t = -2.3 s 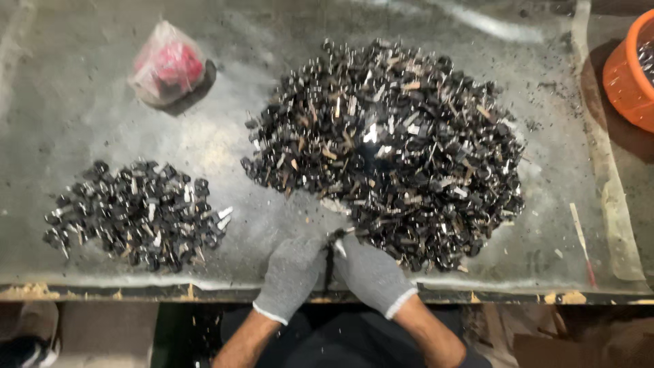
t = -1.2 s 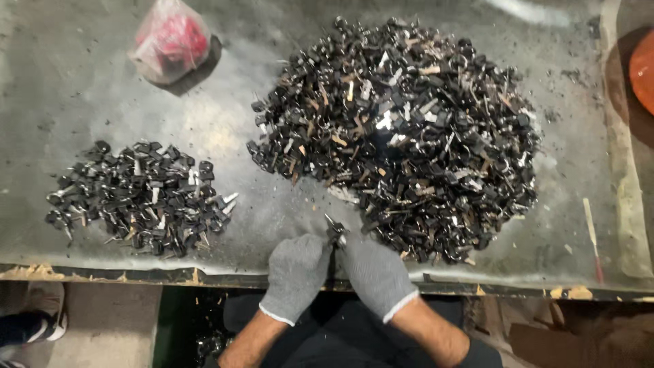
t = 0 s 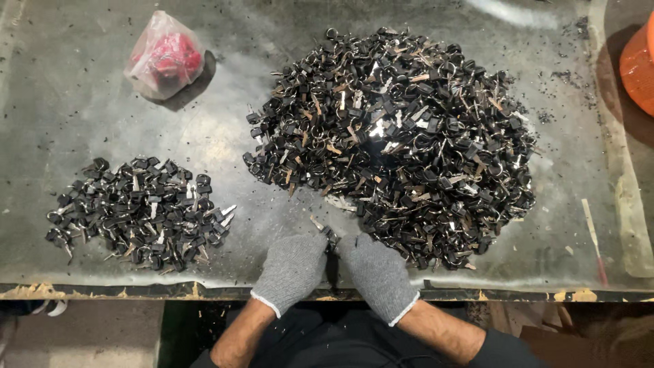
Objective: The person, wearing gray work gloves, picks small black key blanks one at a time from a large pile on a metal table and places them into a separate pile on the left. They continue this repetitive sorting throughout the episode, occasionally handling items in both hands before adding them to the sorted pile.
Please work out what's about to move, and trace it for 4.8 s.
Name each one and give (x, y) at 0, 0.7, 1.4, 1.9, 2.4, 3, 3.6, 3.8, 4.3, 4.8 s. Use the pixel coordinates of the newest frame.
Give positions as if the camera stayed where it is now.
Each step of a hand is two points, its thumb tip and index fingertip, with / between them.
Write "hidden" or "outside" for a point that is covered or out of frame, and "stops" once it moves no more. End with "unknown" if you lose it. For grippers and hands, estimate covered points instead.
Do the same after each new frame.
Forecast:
black-headed keys on a ring: (328, 233) (340, 240) (328, 231) (327, 232) (284, 224) (226, 213) stops
left hand: (320, 255)/(318, 251) (319, 255)/(320, 235) (315, 250)/(319, 242) (319, 255)/(317, 251) (287, 206)/(279, 205) (319, 254)/(326, 235) (323, 259)/(327, 249) (325, 260)/(328, 246) (322, 255)/(326, 244) (321, 258)/(323, 230)
right hand: (353, 252)/(354, 246) (342, 254)/(354, 245) (349, 262)/(352, 246) (343, 256)/(354, 253) (335, 257)/(345, 247) (351, 262)/(358, 251) (343, 269)/(352, 255) (347, 254)/(355, 250) (340, 260)/(352, 253) (352, 265)/(352, 255)

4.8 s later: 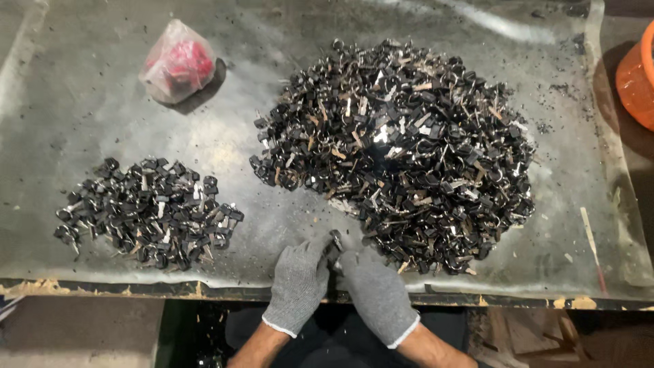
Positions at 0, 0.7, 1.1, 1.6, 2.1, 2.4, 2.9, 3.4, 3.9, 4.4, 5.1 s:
small metal hand tool: (338, 265) (346, 265) (336, 264) (351, 260) (356, 257) (342, 252) (346, 252) (351, 251) (356, 251) (342, 247) (341, 245)
left hand: (323, 262)/(326, 234) (328, 265)/(324, 260) (326, 273)/(321, 271) (325, 272)/(316, 264) (328, 254)/(325, 242) (323, 257)/(324, 247) (328, 254)/(328, 248) (329, 258)/(327, 251) (324, 259)/(326, 248) (326, 260)/(331, 251) (324, 259)/(328, 243)
right hand: (353, 270)/(353, 261) (349, 278)/(359, 239) (348, 269)/(355, 269) (350, 273)/(357, 254) (354, 273)/(366, 258) (338, 270)/(349, 257) (356, 257)/(359, 243) (359, 259)/(358, 224) (347, 259)/(356, 229) (353, 258)/(357, 245) (341, 258)/(350, 249)

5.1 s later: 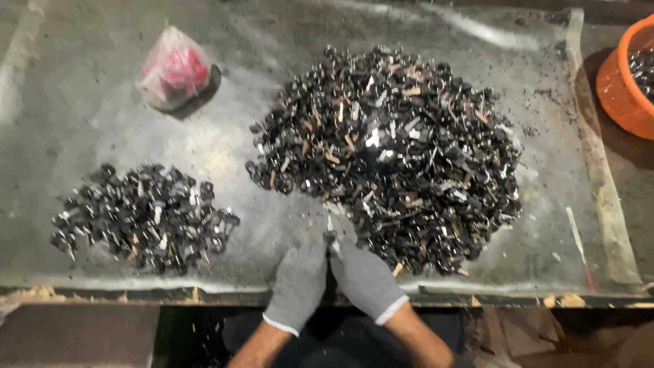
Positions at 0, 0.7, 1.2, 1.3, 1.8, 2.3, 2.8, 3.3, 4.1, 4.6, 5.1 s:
black-headed keys on a ring: (330, 235) (336, 238) (336, 237) (334, 238) (335, 248) (273, 232) (230, 194) stops
black-headed keys on a ring: hidden hidden hidden hidden hidden hidden hidden (328, 288) (340, 302) (342, 251) (334, 246)
small metal hand tool: (336, 247) (344, 251) (344, 242) (337, 255) (335, 262) (340, 259) (341, 257) (357, 288) (376, 301) (356, 259) (332, 261)
left hand: (320, 261)/(323, 246) (320, 259)/(320, 233) (318, 260)/(313, 237) (321, 264)/(319, 254) (323, 269)/(322, 265) (264, 239)/(258, 248) (303, 202)/(296, 204) (345, 300)/(344, 282) (342, 313)/(346, 301) (315, 258)/(314, 240) (317, 264)/(320, 256)
right hand: (336, 261)/(344, 251) (343, 269)/(354, 237) (339, 255)/(346, 226) (338, 263)/(344, 253) (342, 275)/(349, 260) (338, 272)/(332, 258) (338, 268)/(353, 236) (337, 301)/(340, 277) (352, 307)/(362, 298) (349, 279)/(361, 256) (334, 272)/(350, 236)

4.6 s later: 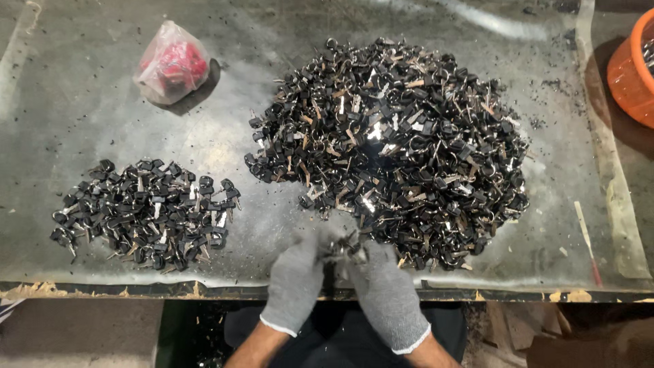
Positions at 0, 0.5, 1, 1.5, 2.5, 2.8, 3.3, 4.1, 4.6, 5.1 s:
black-headed keys on a ring: (344, 246) (337, 242) (333, 244) (333, 244) (335, 244) (334, 234) (331, 236) (334, 246) (332, 239) (335, 237)
small metal hand tool: (359, 255) (335, 257) (339, 254) (342, 252) (339, 252) (337, 252) (334, 252) (338, 251) (340, 250) (343, 255)
left hand: (317, 254)/(317, 236) (319, 260)/(322, 251) (320, 259)/(321, 246) (321, 256)/(322, 242) (321, 259)/(325, 245) (316, 256)/(314, 230) (316, 260)/(318, 243) (323, 263)/(323, 259) (324, 262)/(319, 255) (329, 248)/(322, 236)
right hand: (352, 275)/(363, 251) (336, 268)/(352, 232) (351, 263)/(353, 256) (338, 261)/(347, 257) (341, 259)/(352, 246) (345, 261)/(348, 235) (337, 261)/(342, 250) (347, 263)/(350, 253) (342, 267)/(355, 256) (348, 273)/(352, 266)

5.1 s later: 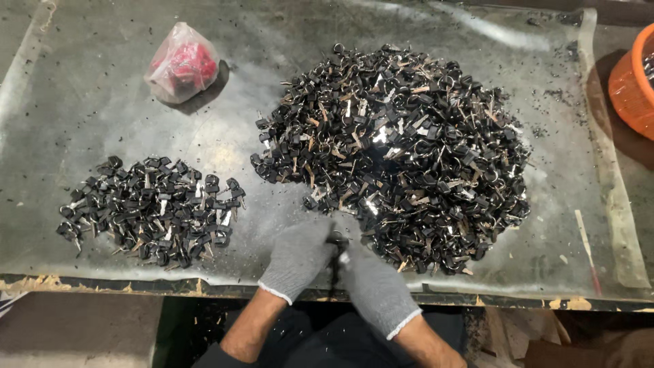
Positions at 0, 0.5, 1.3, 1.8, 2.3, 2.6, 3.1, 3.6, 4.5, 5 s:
black-headed keys on a ring: (336, 239) (335, 241) (340, 242) (332, 240) (327, 233) (330, 240) (331, 240) (337, 242) (286, 236) hidden
small metal hand tool: (344, 258) (332, 251) hidden hidden hidden (339, 260) (342, 255) (341, 263) (346, 257) (362, 274)
left hand: (330, 250)/(324, 238) (318, 259)/(319, 250) (320, 264)/(325, 247) (322, 260)/(324, 251) (316, 262)/(327, 243) (319, 259)/(314, 259) (324, 268)/(320, 266) (325, 266)/(322, 267) (293, 236)/(284, 243) (321, 268)/(328, 257)
right hand: (348, 276)/(353, 269) (333, 265)/(337, 255) (346, 267)/(348, 262) (345, 259)/(354, 252) (339, 267)/(344, 258) (352, 268)/(349, 242) (335, 270)/(339, 262) (345, 269)/(349, 250) (343, 271)/(350, 251) (355, 280)/(359, 250)

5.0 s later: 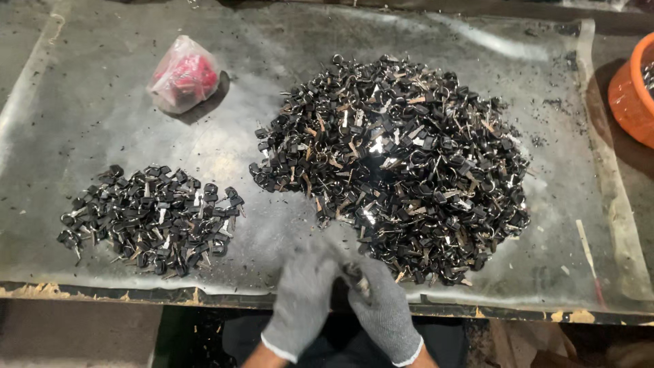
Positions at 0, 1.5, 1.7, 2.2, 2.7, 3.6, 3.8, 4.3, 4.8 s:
small metal hand tool: (361, 283) (331, 263) (340, 261) (337, 265) (335, 261) (341, 280) (340, 274) (340, 263) hidden
left hand: (320, 277)/(327, 266) (319, 267)/(323, 261) (318, 268)/(321, 261) (320, 270)/(322, 259) (313, 267)/(315, 246) (322, 271)/(312, 271) (338, 257)/(339, 247) (321, 267)/(324, 258) (320, 267)/(328, 248)
right hand: (354, 289)/(358, 259) (344, 274)/(344, 268) (346, 281)/(341, 271) (339, 278)/(348, 265) (329, 275)/(341, 262) (342, 293)/(345, 268) (337, 312)/(340, 280) (335, 276)/(343, 266) (345, 265)/(348, 249)

